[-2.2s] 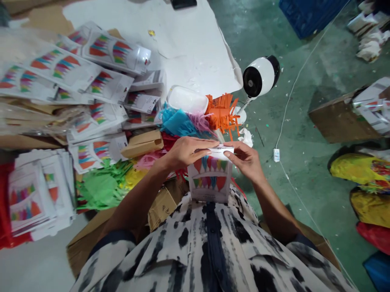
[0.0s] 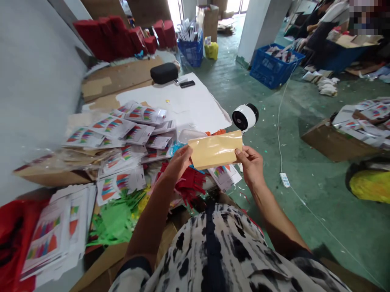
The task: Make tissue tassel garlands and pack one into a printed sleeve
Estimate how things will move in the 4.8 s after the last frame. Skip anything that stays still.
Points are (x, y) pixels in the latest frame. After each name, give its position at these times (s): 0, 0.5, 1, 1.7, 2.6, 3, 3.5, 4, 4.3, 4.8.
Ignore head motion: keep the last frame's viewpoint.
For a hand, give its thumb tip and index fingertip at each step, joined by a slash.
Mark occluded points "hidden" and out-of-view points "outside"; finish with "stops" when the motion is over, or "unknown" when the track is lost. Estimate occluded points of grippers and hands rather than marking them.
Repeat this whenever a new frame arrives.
tan glossy sticker sheet: (216, 150) (226, 146) (216, 167) (210, 165) (214, 174) (212, 174) (207, 183) (206, 181) (203, 179) (207, 181)
left hand: (190, 146)/(200, 143) (201, 171)/(195, 149) (200, 158)/(200, 156) (194, 156)/(195, 158) (199, 162)/(198, 160) (196, 159)/(193, 163) (191, 160)/(191, 159) (184, 158)/(187, 160) (185, 159)/(188, 157) (183, 157)/(188, 154)

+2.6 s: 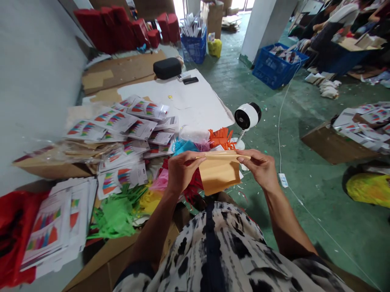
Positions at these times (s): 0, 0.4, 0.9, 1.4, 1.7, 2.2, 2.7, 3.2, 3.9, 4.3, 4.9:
tan glossy sticker sheet: (219, 170) (217, 170) (213, 178) (211, 177) (208, 174) (212, 177) (209, 175) (212, 177) (204, 182) (207, 182) (203, 187)
left hand: (204, 157)/(204, 156) (202, 155)/(199, 159) (196, 155)/(196, 155) (189, 154)/(192, 156) (190, 154)/(193, 153) (189, 152)/(193, 149) (196, 156)/(195, 163) (196, 157)/(196, 156) (202, 160)/(204, 166) (209, 167)/(212, 171) (204, 160)/(201, 175)
right hand: (239, 159)/(239, 153) (237, 155)/(236, 156) (234, 154)/(231, 159) (232, 156)/(230, 157) (231, 156)/(229, 158) (232, 156)/(230, 157) (230, 158)/(230, 163) (230, 158)/(235, 169) (227, 162)/(225, 156) (211, 163)/(207, 162) (209, 163)/(205, 161)

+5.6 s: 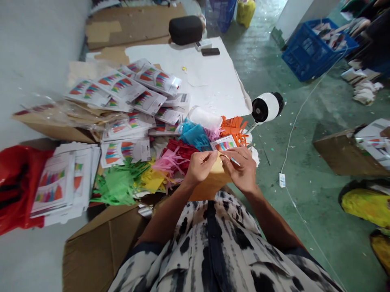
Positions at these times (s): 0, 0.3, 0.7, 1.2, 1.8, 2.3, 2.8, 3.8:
tan glossy sticker sheet: (212, 179) (215, 178) (215, 177) (215, 178) (215, 178) (213, 170) (212, 175) (211, 167)
left hand: (219, 152)/(210, 165) (222, 155)/(213, 168) (221, 155)/(212, 167) (220, 155)/(218, 164) (220, 154)/(219, 161) (222, 155)/(218, 164) (220, 153)/(214, 164) (210, 145)/(211, 151)
right hand: (223, 157)/(220, 152) (226, 159)/(224, 157) (225, 157)/(223, 152) (226, 156)/(225, 155) (225, 156)/(226, 149) (224, 156)/(227, 158) (224, 156)/(224, 156) (230, 169)/(232, 168)

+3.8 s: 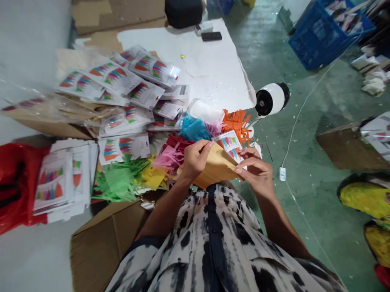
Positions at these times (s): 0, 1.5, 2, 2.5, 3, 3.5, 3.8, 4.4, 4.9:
printed garland sleeve: (232, 149) (233, 141) (235, 144) (241, 137) (249, 134) (246, 130) (246, 128) (249, 121) (251, 124)
tan glossy sticker sheet: (213, 165) (177, 145) stops
left hand: (213, 143)/(214, 149) (208, 133)/(206, 128) (226, 143)/(221, 136) (232, 133)/(229, 128) (238, 129)/(233, 122) (244, 122)/(239, 115) (244, 117)/(240, 111) (247, 113)/(244, 107) (248, 108)/(246, 109)
right hand: (234, 169)/(236, 169) (241, 154)/(242, 155) (237, 139)/(238, 141) (248, 123)/(249, 124) (251, 118)/(251, 120) (244, 117)/(245, 116) (242, 115)/(244, 113) (244, 109)/(248, 107) (249, 104)/(250, 90)

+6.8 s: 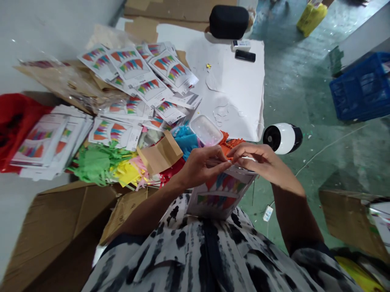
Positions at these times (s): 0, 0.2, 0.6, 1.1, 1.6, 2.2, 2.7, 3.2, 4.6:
printed garland sleeve: (219, 189) (221, 189) (221, 190) (221, 189) (221, 189) (217, 191) (202, 189) (188, 164) (106, 67)
left hand: (232, 165)/(225, 165) (234, 165)/(227, 166) (235, 163)/(228, 165) (237, 165)/(229, 165) (233, 164)/(231, 164) (228, 169)/(229, 166) (200, 158)/(199, 158) (151, 138)/(151, 130) (89, 79)/(94, 80)
right hand: (235, 160)/(234, 164) (236, 161)/(236, 166) (243, 154)/(236, 152) (238, 161)/(239, 165) (234, 164)/(237, 168) (238, 168)/(232, 163) (215, 174)/(217, 154) (193, 167)/(195, 159) (171, 163)/(175, 161)

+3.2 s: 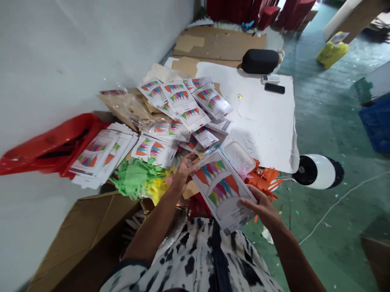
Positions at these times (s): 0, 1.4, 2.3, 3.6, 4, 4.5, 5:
printed garland sleeve: (223, 190) (160, 96) stops
tan glossy sticker sheet: (191, 187) (191, 187) (191, 153) (186, 152) stops
left hand: (200, 165)/(195, 155) (152, 108)/(155, 108) (183, 178)/(176, 173) (180, 223)/(184, 227) (195, 200)/(196, 203) (234, 206)/(232, 209) (243, 205)/(250, 204)
right hand: (240, 201)/(237, 189) (215, 191)/(214, 188) (211, 160)/(211, 160) (214, 214)/(219, 216) (231, 260)/(219, 246) unknown

